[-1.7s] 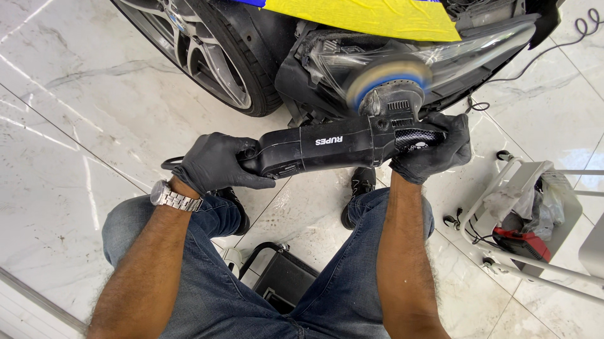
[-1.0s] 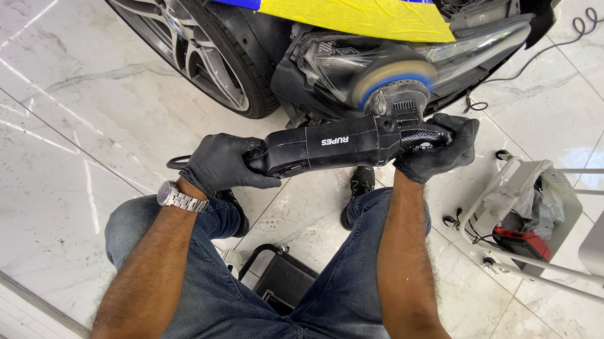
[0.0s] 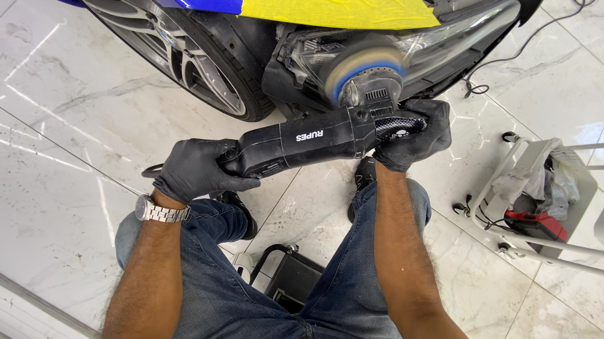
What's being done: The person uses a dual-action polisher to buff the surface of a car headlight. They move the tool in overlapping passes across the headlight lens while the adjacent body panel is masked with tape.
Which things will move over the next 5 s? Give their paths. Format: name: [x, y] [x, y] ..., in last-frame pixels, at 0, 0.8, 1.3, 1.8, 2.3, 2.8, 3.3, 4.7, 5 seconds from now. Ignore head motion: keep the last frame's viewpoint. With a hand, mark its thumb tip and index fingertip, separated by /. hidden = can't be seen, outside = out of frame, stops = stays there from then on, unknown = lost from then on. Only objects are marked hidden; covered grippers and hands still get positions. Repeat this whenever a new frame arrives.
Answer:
black RUPES dual-action polisher: [326, 133] [317, 133] [317, 132] [317, 133] [317, 132] [316, 132] [324, 132] [351, 139] [346, 142]
left hand: [253, 184]/[240, 152] [244, 185]/[232, 156] [246, 183]/[233, 157] [245, 184]/[233, 157] [245, 183]/[232, 157] [245, 184]/[232, 157] [253, 185]/[240, 158] [285, 189]/[268, 162] [281, 193]/[264, 166]
right hand: [451, 112]/[415, 113] [445, 108]/[411, 119] [442, 100]/[408, 114] [442, 99]/[410, 113] [443, 102]/[409, 113] [442, 99]/[409, 115] [445, 103]/[412, 112] [474, 113]/[433, 110] [471, 121]/[426, 114]

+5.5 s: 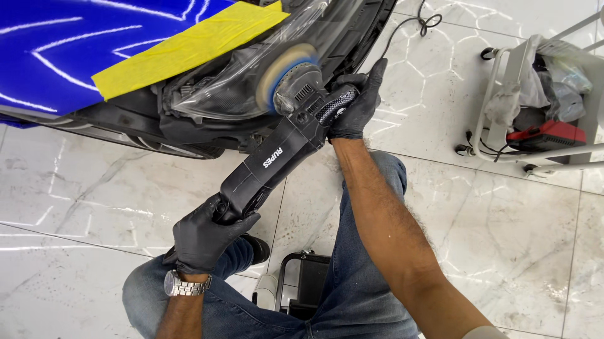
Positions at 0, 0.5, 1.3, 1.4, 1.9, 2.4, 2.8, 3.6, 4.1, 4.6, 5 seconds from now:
black RUPES dual-action polisher: [285, 146] [303, 132] [330, 108] [335, 102] [354, 74] [343, 87] [337, 93] [329, 110] [319, 120] [311, 127] [303, 136]
left hand: [256, 215]/[224, 215] [278, 207]/[245, 205] [305, 184]/[270, 185] [310, 180]/[275, 180] [328, 156]/[296, 158] [314, 165]/[281, 167] [309, 169]/[280, 163] [301, 181]/[271, 178] [291, 190]/[260, 186] [283, 196]/[251, 192] [275, 203]/[243, 202]
right hand: [382, 65]/[343, 83] [392, 43]/[355, 65] [411, 17]/[379, 43] [417, 12]/[383, 38] outside/[405, 7] outside/[395, 20] [423, 0]/[391, 27] [410, 22]/[385, 46] [401, 41]/[370, 59] [395, 47]/[364, 66] [385, 58]/[355, 76]

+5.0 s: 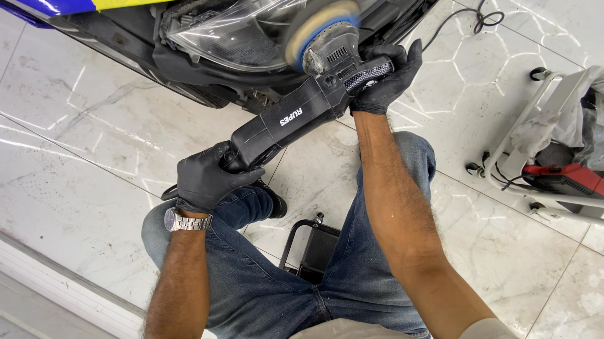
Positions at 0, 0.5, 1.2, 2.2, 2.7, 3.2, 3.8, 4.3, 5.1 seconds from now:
black RUPES dual-action polisher: [307, 108] [291, 117] [313, 100] [342, 86] [352, 80] [356, 77] [354, 77] [345, 81] [355, 72]
left hand: [262, 169]/[230, 159] [255, 179]/[218, 171] [268, 165]/[236, 157] [295, 161]/[263, 157] [308, 156]/[276, 153] [313, 154]/[282, 150] [312, 155]/[280, 153] [306, 156]/[273, 149] [314, 152]/[280, 147]
right hand: [418, 45]/[379, 57] [406, 53]/[367, 63] [427, 37]/[388, 43] [451, 8]/[414, 21] outside/[425, 10] outside/[426, 7] outside/[426, 7] outside/[418, 14] outside

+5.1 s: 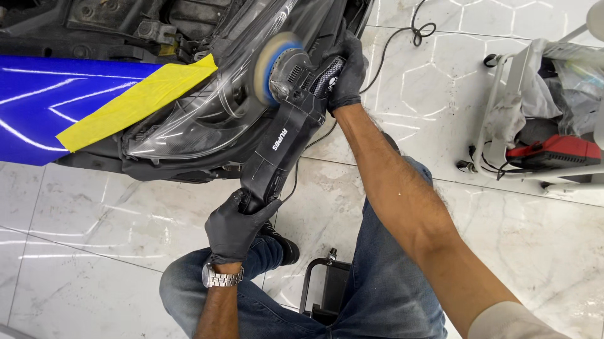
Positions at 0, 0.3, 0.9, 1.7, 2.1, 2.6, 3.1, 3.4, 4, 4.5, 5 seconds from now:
black RUPES dual-action polisher: [289, 127] [291, 119] [301, 111] [312, 98] [316, 91] [323, 81] [327, 75] [328, 73] [323, 83] [332, 70] [330, 82]
left hand: [279, 203]/[249, 207] [283, 198]/[253, 204] [293, 189]/[263, 198] [303, 176]/[275, 189] [308, 171]/[279, 181] [315, 161]/[287, 172] [317, 157]/[289, 169] [318, 155]/[290, 163] [317, 165]/[287, 174] [322, 153]/[291, 161] [320, 162]/[289, 163]
right hand: [347, 34]/[326, 54] [350, 27]/[331, 41] [353, 12]/[334, 33] outside/[344, 20] outside/[348, 13] outside/[355, 3] outside outside outside/[357, 4] outside outside/[369, 5]

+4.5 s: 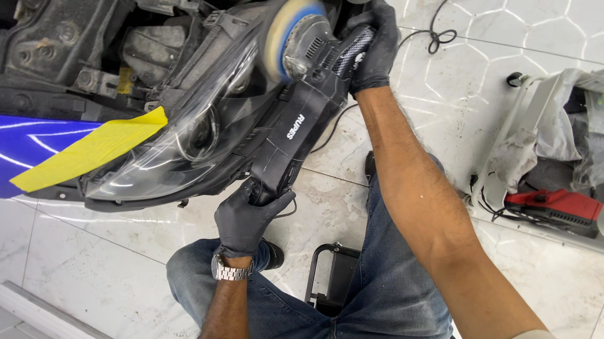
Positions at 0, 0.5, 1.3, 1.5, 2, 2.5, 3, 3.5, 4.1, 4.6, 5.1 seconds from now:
black RUPES dual-action polisher: [305, 113] [302, 124] [287, 138] [291, 131] [285, 133] [277, 141] [286, 129] [278, 136] [270, 146] [254, 161] [243, 171]
left hand: [291, 196]/[258, 200] [288, 204]/[257, 201] [277, 215]/[245, 226] [282, 214]/[249, 222] [279, 218]/[245, 230] [274, 227]/[240, 241] [284, 218]/[248, 233] [280, 226]/[245, 242] [271, 237]/[238, 252] [259, 246]/[223, 260] [251, 253]/[217, 263]
right hand: [377, 1]/[349, 26] [371, 16]/[351, 42] [356, 28]/[336, 54] [359, 17]/[335, 45] [347, 11]/[341, 32] [335, 14]/[338, 35] outside/[336, 29] outside/[320, 35] [315, 4]/[339, 22] [294, 27]/[304, 54] [276, 42]/[284, 78]

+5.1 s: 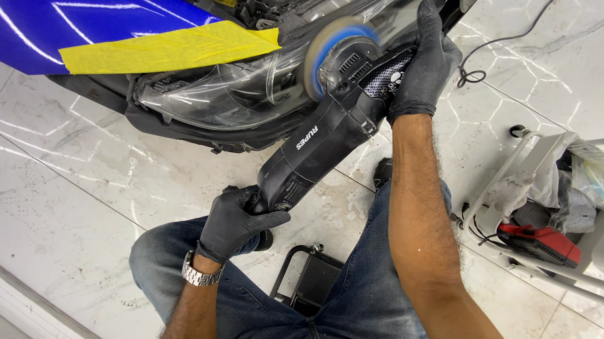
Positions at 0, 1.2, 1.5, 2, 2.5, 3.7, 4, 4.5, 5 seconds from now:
black RUPES dual-action polisher: [326, 126] [298, 144] [288, 148] [280, 152] [287, 150] [267, 157] [261, 161] [245, 168] [242, 168]
left hand: [287, 216]/[250, 219] [259, 226]/[223, 225] [252, 232]/[214, 228] [247, 236]/[210, 236] [251, 231]/[212, 231] [235, 234]/[198, 236] [230, 236]/[192, 238] [214, 237]/[179, 239] [208, 234]/[172, 236]
right hand: [428, 5]/[412, 45] [397, 31]/[378, 64] [384, 36]/[382, 64] [370, 56]/[359, 75] [378, 59]/[365, 71] [355, 65]/[348, 82] [351, 73]/[343, 88] [334, 90]/[331, 113] [329, 95]/[320, 111]

